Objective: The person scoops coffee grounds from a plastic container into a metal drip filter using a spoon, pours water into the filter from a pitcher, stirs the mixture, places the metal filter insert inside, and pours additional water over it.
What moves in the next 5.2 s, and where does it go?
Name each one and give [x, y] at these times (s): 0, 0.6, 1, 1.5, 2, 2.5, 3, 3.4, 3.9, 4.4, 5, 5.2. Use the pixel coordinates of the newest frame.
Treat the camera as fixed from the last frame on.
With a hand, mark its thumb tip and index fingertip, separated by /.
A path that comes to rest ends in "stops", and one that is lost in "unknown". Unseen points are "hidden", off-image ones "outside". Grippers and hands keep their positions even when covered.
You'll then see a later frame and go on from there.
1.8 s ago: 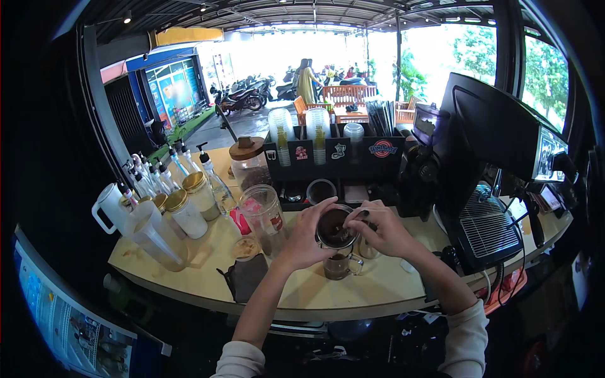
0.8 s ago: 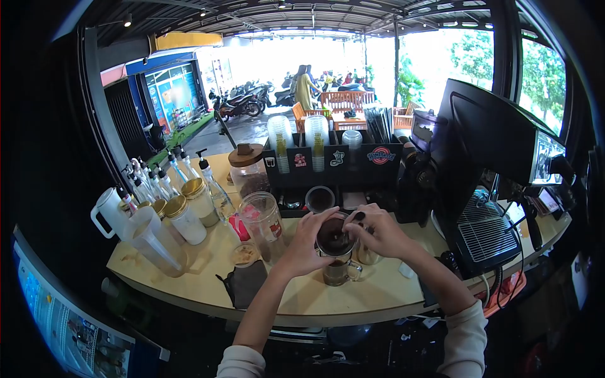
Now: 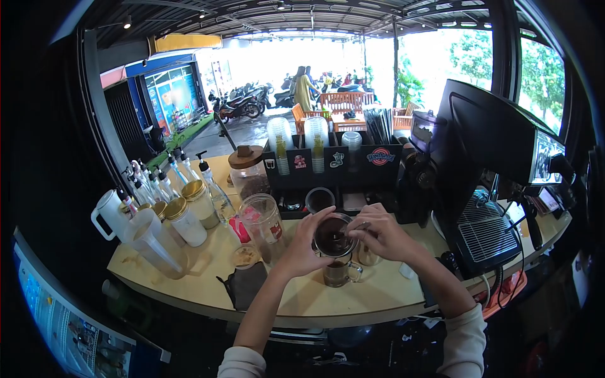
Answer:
metal spoon: [352, 230] [344, 228] [345, 223] [347, 222] [343, 223] [341, 227] [336, 230] [349, 227] [357, 231] [349, 234] [340, 232] [334, 230]
left hand: [337, 259]/[332, 207] [333, 255]/[331, 203] [333, 254]/[332, 203] [336, 256]/[334, 204] [334, 257]/[333, 205] [335, 259]/[337, 209] [339, 262]/[328, 204] [339, 263]/[327, 204] [344, 264]/[326, 208] [342, 265]/[324, 210] [340, 237]/[339, 232] [336, 233]/[334, 230]
right hand: [351, 238]/[349, 236] [345, 234]/[342, 233] [346, 229]/[342, 226] [350, 225]/[349, 225] [346, 228]/[343, 225] [341, 234]/[340, 232] [333, 243]/[335, 240] [349, 231]/[348, 231] [359, 223]/[360, 225] [348, 232]/[349, 233] [363, 234]/[364, 221] [388, 237]/[389, 232]

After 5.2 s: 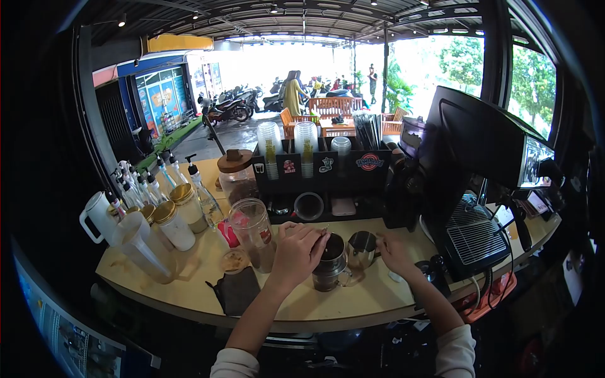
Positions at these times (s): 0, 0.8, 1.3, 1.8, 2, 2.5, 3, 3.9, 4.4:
metal spoon: [324, 234] [310, 229] [303, 228] [304, 227] [305, 228] [305, 228] [305, 229] [296, 229] [300, 231]
small steel pitcher: [361, 249] [367, 235] [352, 219] [348, 217] [347, 218] [345, 217] [343, 216] [345, 213] [339, 218]
left hand: [327, 238]/[324, 235] [304, 224]/[306, 219] [294, 220]/[297, 217] [295, 220]/[298, 217] [297, 222]/[301, 218] [296, 221]/[300, 218] [298, 223]/[300, 219] [287, 222]/[290, 219] [292, 225]/[295, 222]
right hand: [377, 241]/[378, 236] [384, 226]/[388, 230] [362, 205]/[374, 204] [355, 206]/[367, 204] [353, 206]/[365, 203] [350, 206]/[361, 203] [349, 206]/[358, 201] [352, 202]/[362, 198] [346, 208]/[356, 203]

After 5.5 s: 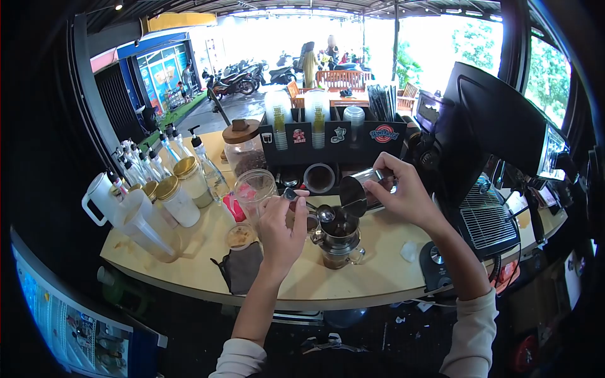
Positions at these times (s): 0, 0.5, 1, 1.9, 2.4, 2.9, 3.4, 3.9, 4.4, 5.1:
metal spoon: [310, 206] [308, 206] [313, 216] [345, 218] [349, 228] [355, 224] [356, 225] [361, 222] [360, 220] [358, 218]
small steel pitcher: [362, 193] [381, 193] [383, 229] [381, 244] stops
left hand: [299, 200]/[303, 195] [296, 201]/[300, 195] [322, 211]/[325, 205] [345, 234]/[352, 222] [348, 245]/[324, 207] [348, 247]/[328, 215] [350, 242]/[326, 211] [349, 240]/[326, 207] [348, 237]/[329, 200] [343, 242]/[331, 198]
right hand: [368, 183]/[380, 178] [392, 176]/[401, 179] [397, 219]/[403, 222] [353, 233]/[347, 208] [351, 233]/[348, 225] [355, 228]/[354, 221] [360, 227]/[358, 224] stops

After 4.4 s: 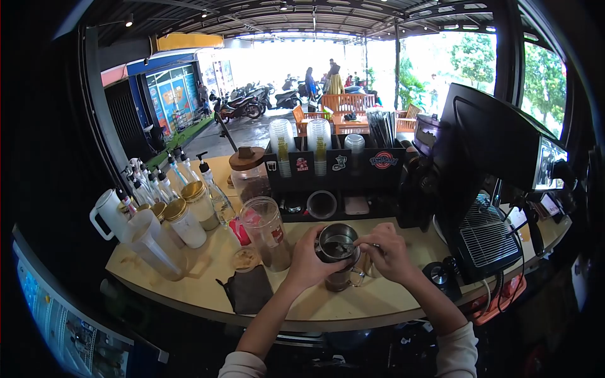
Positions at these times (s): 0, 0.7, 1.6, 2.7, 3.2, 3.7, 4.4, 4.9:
metal spoon: [357, 245] [354, 242] [354, 243] [358, 237] [354, 240] [352, 237] [341, 241] [346, 240]
left hand: [348, 261]/[329, 226] [342, 266]/[331, 224] [340, 266]/[328, 226] [336, 266]/[329, 226] [335, 266]/[328, 227] [335, 267]/[331, 227] [341, 269]/[331, 228] [342, 268]/[327, 228]
right hand: [363, 247]/[359, 245] [361, 250]/[358, 246] [363, 243]/[356, 243] [365, 238]/[362, 238] [361, 243]/[358, 242] [357, 236]/[355, 235] [341, 243]/[337, 238] [350, 232]/[348, 235]

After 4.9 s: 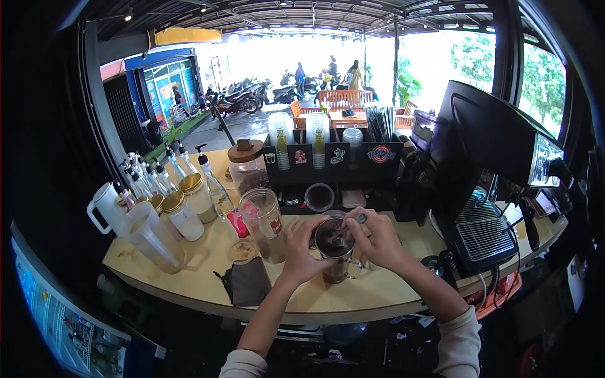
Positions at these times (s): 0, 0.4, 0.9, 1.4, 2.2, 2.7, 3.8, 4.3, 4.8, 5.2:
metal spoon: [346, 227] [349, 226] [344, 222] [378, 217] [363, 266] [363, 273] stops
small steel pitcher: [374, 257] [374, 257] [374, 257] [374, 257] [374, 257] [374, 257] [377, 224] [352, 200] [340, 196] [335, 195]
right hand: [349, 221]/[347, 225] [351, 227]/[349, 223] [346, 223]/[345, 222] [404, 210]/[398, 212] [371, 274]/[367, 267] [368, 287]/[364, 279] [397, 216]/[400, 223] [371, 190]/[383, 190] [356, 187]/[369, 184] [348, 188]/[359, 185]

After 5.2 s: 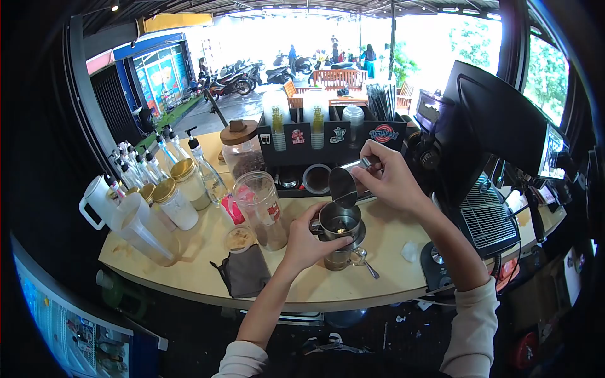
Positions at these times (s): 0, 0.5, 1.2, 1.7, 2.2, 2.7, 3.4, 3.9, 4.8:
small steel pitcher: [351, 184] [349, 183] [354, 182] [348, 188] [361, 183] [356, 191] [377, 192] [375, 190] [387, 223]
right hand: [354, 171]/[365, 167] [351, 168]/[364, 165] [360, 169]/[370, 165] [352, 178]/[364, 171] [364, 172]/[376, 164] [361, 180]/[372, 173] [379, 181]/[391, 175] [375, 177]/[389, 170] [401, 211]/[407, 215]

